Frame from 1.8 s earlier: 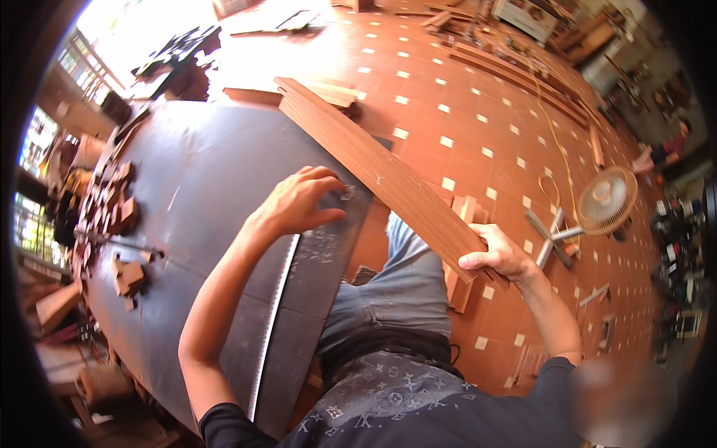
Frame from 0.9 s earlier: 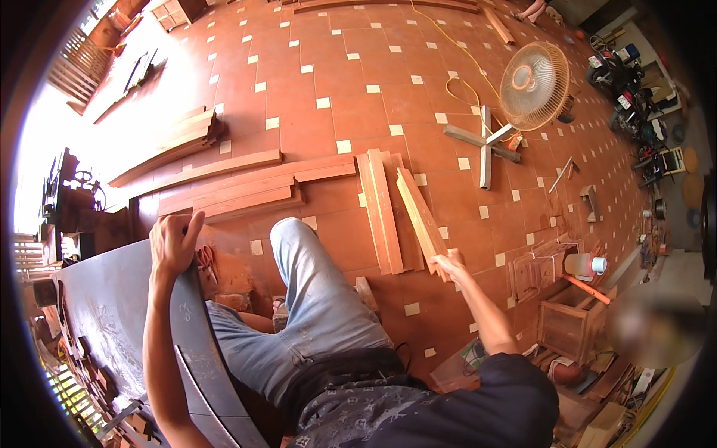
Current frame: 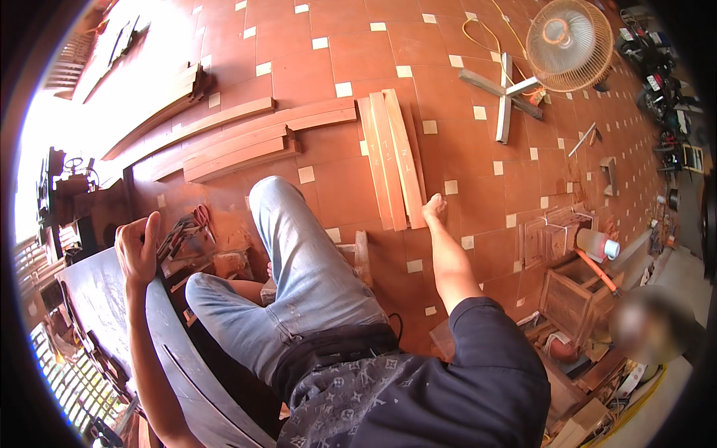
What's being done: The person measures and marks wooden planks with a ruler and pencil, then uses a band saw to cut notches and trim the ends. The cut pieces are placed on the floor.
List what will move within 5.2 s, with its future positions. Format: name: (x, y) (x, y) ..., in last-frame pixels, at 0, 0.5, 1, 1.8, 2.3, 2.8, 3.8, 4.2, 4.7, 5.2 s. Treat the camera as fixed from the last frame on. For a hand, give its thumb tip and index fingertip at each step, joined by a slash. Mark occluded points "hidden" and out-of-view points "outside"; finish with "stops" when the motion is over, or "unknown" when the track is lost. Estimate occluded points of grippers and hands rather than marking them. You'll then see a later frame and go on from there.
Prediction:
left hand: (155, 213)/(149, 242) (157, 200)/(148, 224) (164, 218)/(157, 222) (178, 232)/(171, 248) (175, 230)/(170, 245) outside/(271, 2) outside outside outside outside
right hand: (429, 206)/(434, 201) (420, 233)/(421, 241) (401, 243)/(401, 249) (464, 159)/(460, 164) (463, 125)/(463, 134) (446, 27)/(445, 34) outside outside outside outside

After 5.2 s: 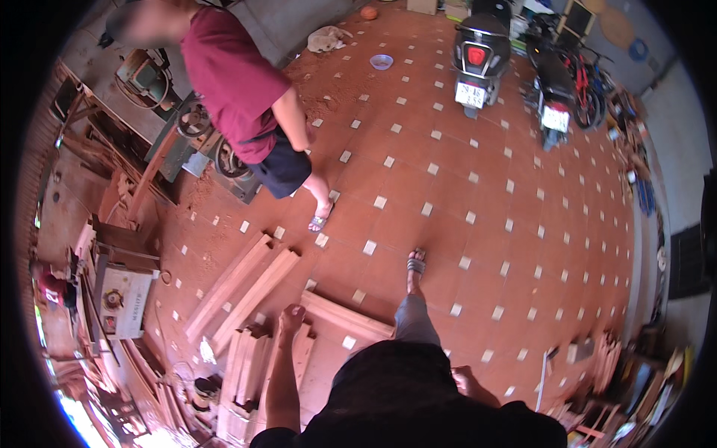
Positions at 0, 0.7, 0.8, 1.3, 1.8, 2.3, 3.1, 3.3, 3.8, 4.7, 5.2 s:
bundle of short wooden planks: (347, 316) (347, 316) (347, 316) (347, 316) (347, 316) (347, 316) (349, 324) (346, 328) (371, 342) outside outside
left hand: (301, 307)/(299, 308) (369, 250)/(350, 241) (363, 247)/(345, 238) (361, 248)/(347, 239) (393, 273)/(369, 269) (437, 377)/(419, 392) (432, 390)/(425, 403) (434, 377)/(425, 389) (421, 436)/(424, 433) outside outside
right hand: (449, 370)/(450, 373) (403, 257)/(418, 258) (394, 258)/(412, 261) (409, 258)/(418, 264) (424, 260)/(431, 261) (393, 317)/(394, 303) (377, 334)/(376, 309) (373, 335)/(364, 308) (386, 347)/(382, 324) outside outside

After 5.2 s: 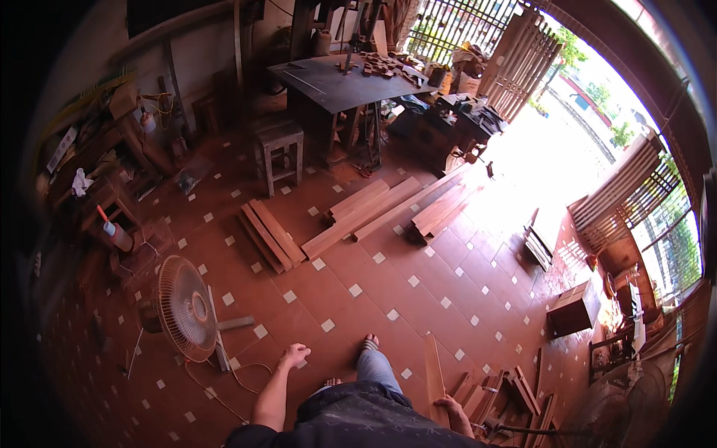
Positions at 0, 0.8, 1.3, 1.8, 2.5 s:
bundle of short wooden planks: (436, 383) (368, 113) (352, 97) (360, 97) (360, 97)
left hand: (310, 350)/(305, 348) (317, 294)/(320, 300) (392, 276)/(393, 287) (421, 253)/(426, 263) (467, 296)/(462, 301)
right hand: (436, 402)/(435, 397) (379, 132)/(383, 120) (358, 108)/(361, 96) (376, 139)/(377, 126) (446, 231)/(438, 229)

